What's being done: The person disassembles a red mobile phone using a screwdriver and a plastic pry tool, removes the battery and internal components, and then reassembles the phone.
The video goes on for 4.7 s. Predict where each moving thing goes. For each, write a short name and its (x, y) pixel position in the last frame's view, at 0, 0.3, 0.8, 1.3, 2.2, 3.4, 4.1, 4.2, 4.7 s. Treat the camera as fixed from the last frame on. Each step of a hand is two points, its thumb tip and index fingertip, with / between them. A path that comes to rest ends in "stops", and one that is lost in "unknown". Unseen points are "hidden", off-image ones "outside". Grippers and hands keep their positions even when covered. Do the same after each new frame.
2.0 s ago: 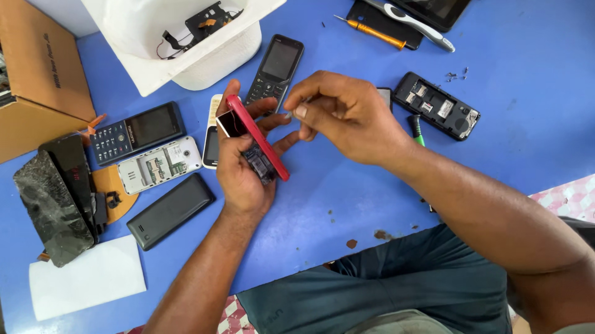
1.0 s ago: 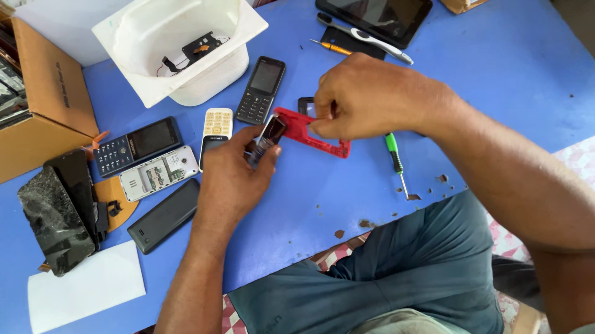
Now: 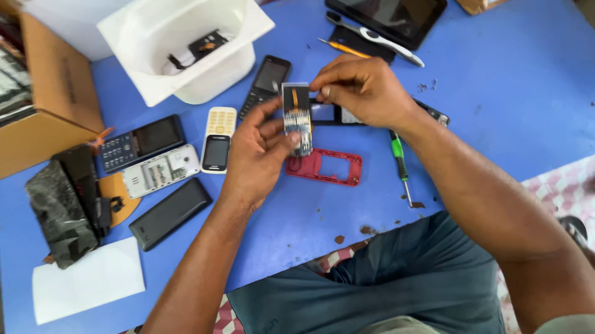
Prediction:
red phone housing: (324, 166) (324, 166) (324, 166) (318, 146) (308, 82) stops
phone circuit board with screen: (297, 118) (307, 107) (308, 111) (261, 95) (263, 111) (273, 115) (280, 115) (280, 113) (294, 110)
small metal pry blade: hidden hidden hidden hidden (300, 130) (316, 150) stops
left hand: (297, 137)/(285, 102) (312, 130)/(296, 92) (305, 131)/(297, 118) (263, 110)/(252, 102) (271, 123)/(260, 97) (276, 137)/(269, 106) (287, 137)/(268, 114) (285, 134)/(263, 121) (282, 129)/(256, 117)
right hand: (323, 89)/(314, 84) (320, 93)/(315, 90) (323, 88)/(317, 93) (322, 173)/(312, 149) (310, 128)/(304, 116) (322, 113)/(317, 102) (314, 134)/(307, 95) (315, 126)/(304, 95) (325, 105)/(303, 98)

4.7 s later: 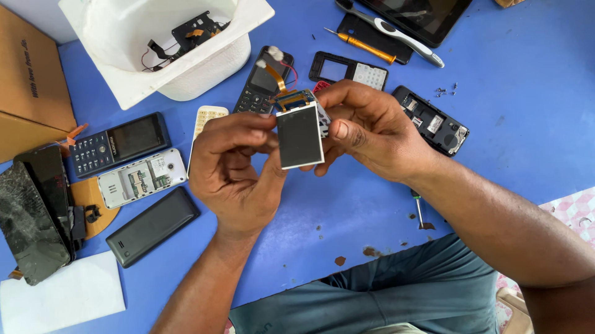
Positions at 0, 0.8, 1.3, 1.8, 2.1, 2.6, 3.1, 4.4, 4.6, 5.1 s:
phone circuit board with screen: (303, 127) (281, 119) (293, 129) (300, 137) (293, 136) (273, 148) (296, 165) (269, 132) (260, 130) (226, 151)
green and black screwdriver: (416, 195) (416, 195) (416, 195) (416, 195) (416, 195) (398, 195) (396, 181) (356, 206) stops
white and gray toothbrush: (392, 31) (392, 31) (392, 31) (392, 31) (392, 31) (392, 31) (392, 31) (385, 63) (379, 66) (406, 29)
left hand: (288, 151)/(256, 136) (251, 130)/(246, 120) (266, 130)/(266, 123) (281, 130)/(282, 119) (285, 131)/(281, 117) (269, 152)/(247, 110) (294, 158)/(287, 142) (266, 142)/(241, 96) (258, 138)/(230, 86) (213, 131)/(238, 91)
right hand: (341, 124)/(314, 109) (338, 131)/(307, 117) (314, 132)/(311, 107) (320, 123)/(322, 112) (333, 101)/(334, 86) (379, 192)/(392, 168) (404, 174)/(387, 123) (409, 48)/(410, 37) (384, 51)/(400, 49) (410, 41)/(415, 39)

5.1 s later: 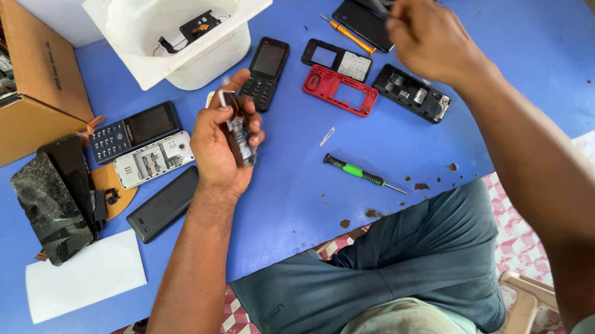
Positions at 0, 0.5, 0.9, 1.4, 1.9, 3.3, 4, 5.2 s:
phone circuit board with screen: (237, 128) (244, 133) (269, 100) (267, 101) (271, 103) (256, 100) (297, 66) (304, 79)
green and black screwdriver: (361, 173) (383, 128) (403, 127) stops
white and gray toothbrush: (389, 11) (406, 110) (322, 59) (318, 66) (322, 81) (337, 95) (379, 51) (384, 51)
left hand: (226, 109)/(245, 74) (216, 98)/(240, 74) (222, 62)/(255, 33) (217, 72)/(259, 48) (221, 76)/(267, 56) (197, 74)/(227, 38) (303, 85)/(304, 81) (296, 89)/(300, 89)
right hand: (394, 24)/(398, 23) (380, 142)/(392, 97) (308, 68)/(299, 53) (310, 89)/(311, 74) (293, 107)/(295, 95) (297, 130)/(294, 109) (337, 73)/(342, 65) (332, 94)/(339, 76)

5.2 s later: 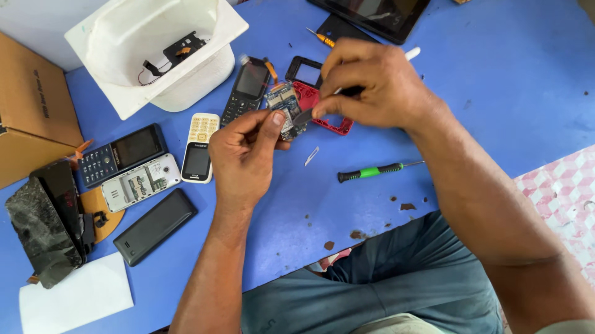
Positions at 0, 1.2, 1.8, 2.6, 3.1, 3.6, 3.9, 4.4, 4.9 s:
phone circuit board with screen: (284, 107) (270, 100) (270, 98) (274, 105) (271, 107) (283, 108) (285, 112) (285, 111) (272, 108)
white and gray toothbrush: (353, 90) (341, 96) (345, 93) (341, 102) (344, 103) (349, 97) (340, 107) (346, 100) (346, 100)
left hand: (276, 118)/(281, 116) (264, 108)/(271, 110) (267, 111)/(272, 113) (269, 112)/(277, 118) (264, 112)/(272, 117) (279, 117)/(283, 119) (282, 120)/(284, 120) (284, 122)/(284, 122) (266, 116)/(273, 121)
right hand: (311, 123)/(318, 106) (300, 128)/(313, 107) (300, 128)/(316, 110) (301, 125)/(317, 106) (299, 130)/(317, 115) (315, 119)/(327, 103) (311, 134)/(322, 117) (306, 132)/(317, 111) (306, 135)/(322, 116)

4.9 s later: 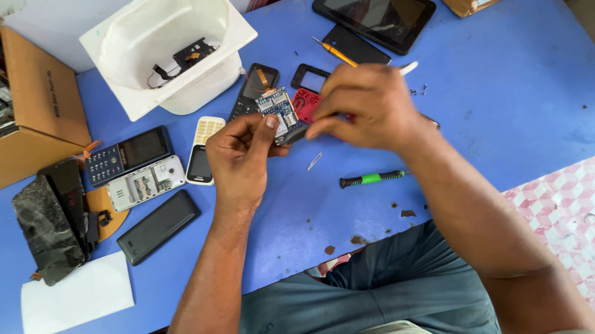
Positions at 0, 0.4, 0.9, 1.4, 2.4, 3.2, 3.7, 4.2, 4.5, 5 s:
phone circuit board with screen: (278, 110) (279, 110) (274, 115) (275, 112) (287, 114) (303, 121) (299, 115) (297, 112) (295, 109) (291, 109)
white and gray toothbrush: (349, 103) (344, 109) (338, 115) (368, 88) (372, 82) (368, 84) (368, 87) (364, 90) stops
left hand: (272, 118)/(278, 123) (273, 115)/(279, 122) (267, 117)/(274, 125) (269, 119)/(275, 122) (283, 127)/(287, 121) (300, 131)/(295, 119) (296, 133)/(297, 114) (297, 138)/(293, 117) (289, 134)/(288, 113) (284, 133)/(282, 111)
right hand: (310, 136)/(325, 118) (306, 135)/(320, 118) (300, 140)/(316, 122) (332, 100)/(344, 89) (326, 99)/(342, 87) (317, 106)/(333, 93) (320, 105)/(334, 94) (313, 113)/(330, 97) (314, 118)/(327, 103) (316, 123)/(329, 106)

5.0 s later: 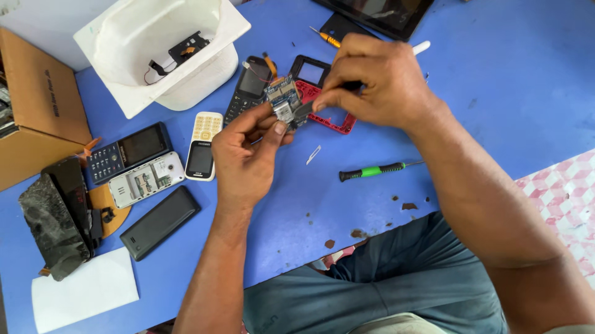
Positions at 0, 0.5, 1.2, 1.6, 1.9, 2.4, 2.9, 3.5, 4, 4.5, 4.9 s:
red phone housing: (325, 108) (325, 108) (325, 108) (325, 108) (325, 108) (325, 108) (324, 107) (297, 110) (292, 81) (278, 91) (263, 87)
phone circuit board with screen: (284, 100) (273, 100) (237, 86) (291, 99) (292, 95) (297, 113) (342, 39) (340, 44) (349, 27) (350, 31) (354, 43)
white and gray toothbrush: (358, 82) (356, 86) (397, 41) (443, 36) stops
left hand: (278, 125)/(276, 103) (272, 123)/(269, 103) (247, 114)/(234, 90) (291, 125)/(274, 90) (300, 137)/(284, 104) (287, 122)/(286, 109) (293, 124)/(300, 75) (281, 110)/(275, 110) (272, 102)/(268, 97) (254, 115)/(224, 98) (249, 111)/(216, 97)
right hand: (310, 114)/(323, 95) (318, 114)/(334, 91) (354, 47)/(370, 40) (318, 79)/(304, 69) (307, 106)/(300, 76) (306, 118)/(295, 89) (350, 29)/(345, 20) (343, 42)/(345, 20) (357, 22)/(358, 11) (356, 30)/(361, 7) (360, 42)/(365, 19)

